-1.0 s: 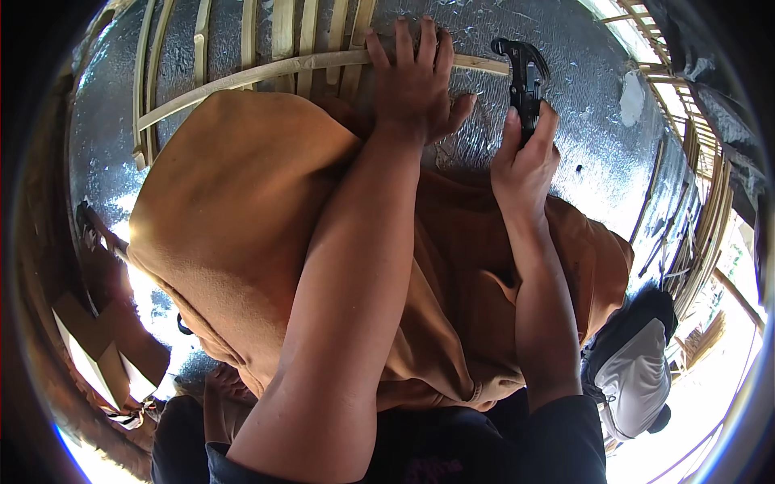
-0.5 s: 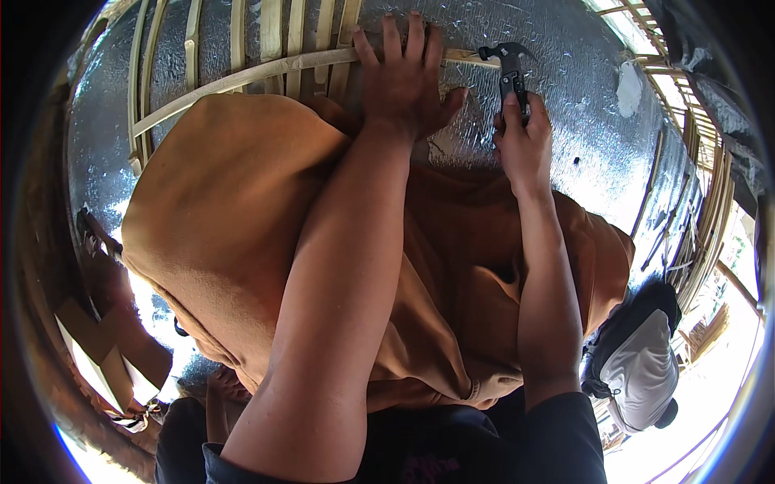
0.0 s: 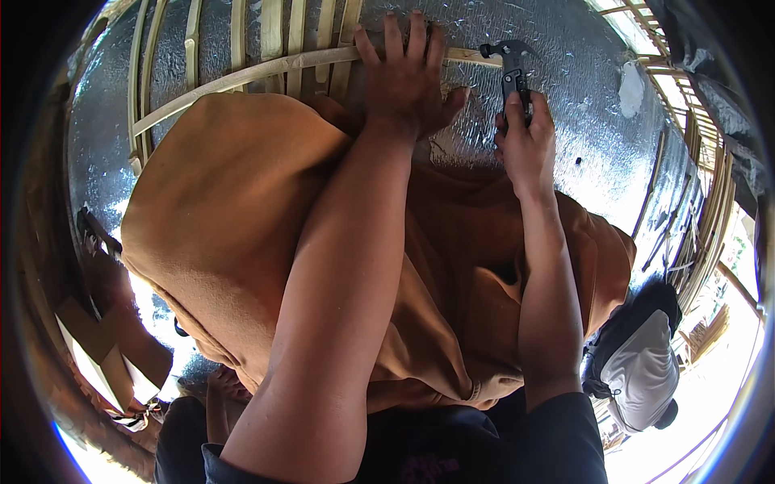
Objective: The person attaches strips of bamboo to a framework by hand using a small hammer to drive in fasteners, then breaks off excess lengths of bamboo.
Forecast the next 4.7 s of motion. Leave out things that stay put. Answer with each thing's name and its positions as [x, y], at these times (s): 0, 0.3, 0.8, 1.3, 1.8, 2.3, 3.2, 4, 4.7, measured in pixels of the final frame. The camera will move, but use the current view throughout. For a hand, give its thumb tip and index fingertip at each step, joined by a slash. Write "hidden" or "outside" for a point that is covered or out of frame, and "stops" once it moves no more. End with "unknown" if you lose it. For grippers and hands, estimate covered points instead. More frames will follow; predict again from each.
right hand: [512, 95]/[507, 106] [508, 95]/[503, 107] [507, 94]/[504, 103] [520, 90]/[509, 98] [516, 90]/[506, 98] [521, 91]/[519, 95] [500, 104]/[517, 90] [505, 104]/[520, 91] [506, 103]/[529, 85]

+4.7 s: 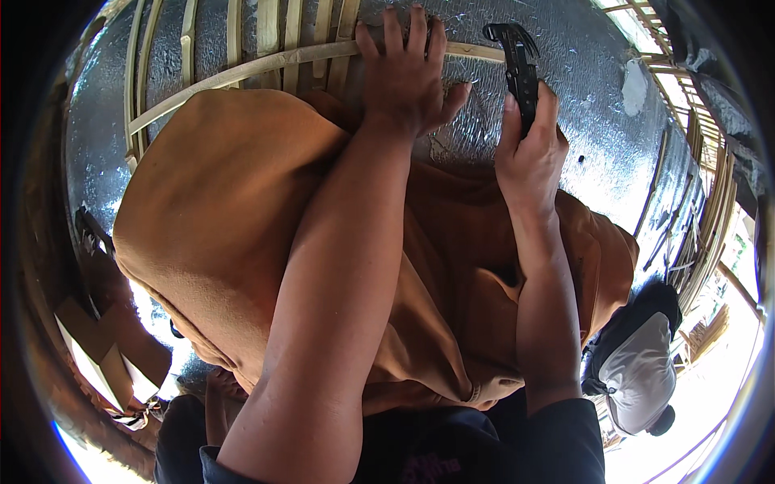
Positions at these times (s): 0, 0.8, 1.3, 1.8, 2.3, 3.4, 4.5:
small black claw hammer: [522, 73] [509, 76] [500, 76] [522, 73] [518, 80] [509, 77] [534, 81]
right hand: [510, 100]/[533, 82] [500, 102]/[520, 84] [496, 104]/[519, 81] [509, 96]/[523, 86] [517, 86]/[508, 94] [508, 88]/[502, 98] [533, 84]/[524, 94]

